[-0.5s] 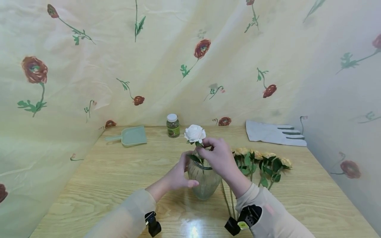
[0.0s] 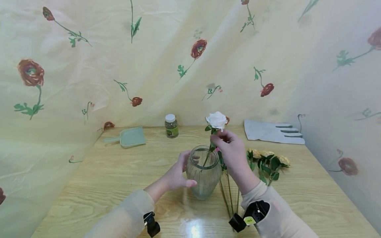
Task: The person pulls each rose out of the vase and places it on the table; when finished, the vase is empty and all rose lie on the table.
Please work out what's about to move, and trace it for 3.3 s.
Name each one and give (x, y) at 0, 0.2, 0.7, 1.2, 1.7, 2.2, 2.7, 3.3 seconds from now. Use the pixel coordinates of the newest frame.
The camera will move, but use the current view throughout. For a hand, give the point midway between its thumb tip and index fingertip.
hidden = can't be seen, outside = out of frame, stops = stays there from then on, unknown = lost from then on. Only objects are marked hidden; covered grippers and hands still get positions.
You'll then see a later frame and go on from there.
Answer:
white rose: (211, 147) (217, 145) (230, 139) (240, 138) (247, 138) (261, 139) (277, 146) (282, 160)
right hand: (219, 137) (228, 131) (248, 123) (265, 123) (271, 128) (284, 129) (301, 137) (300, 149)

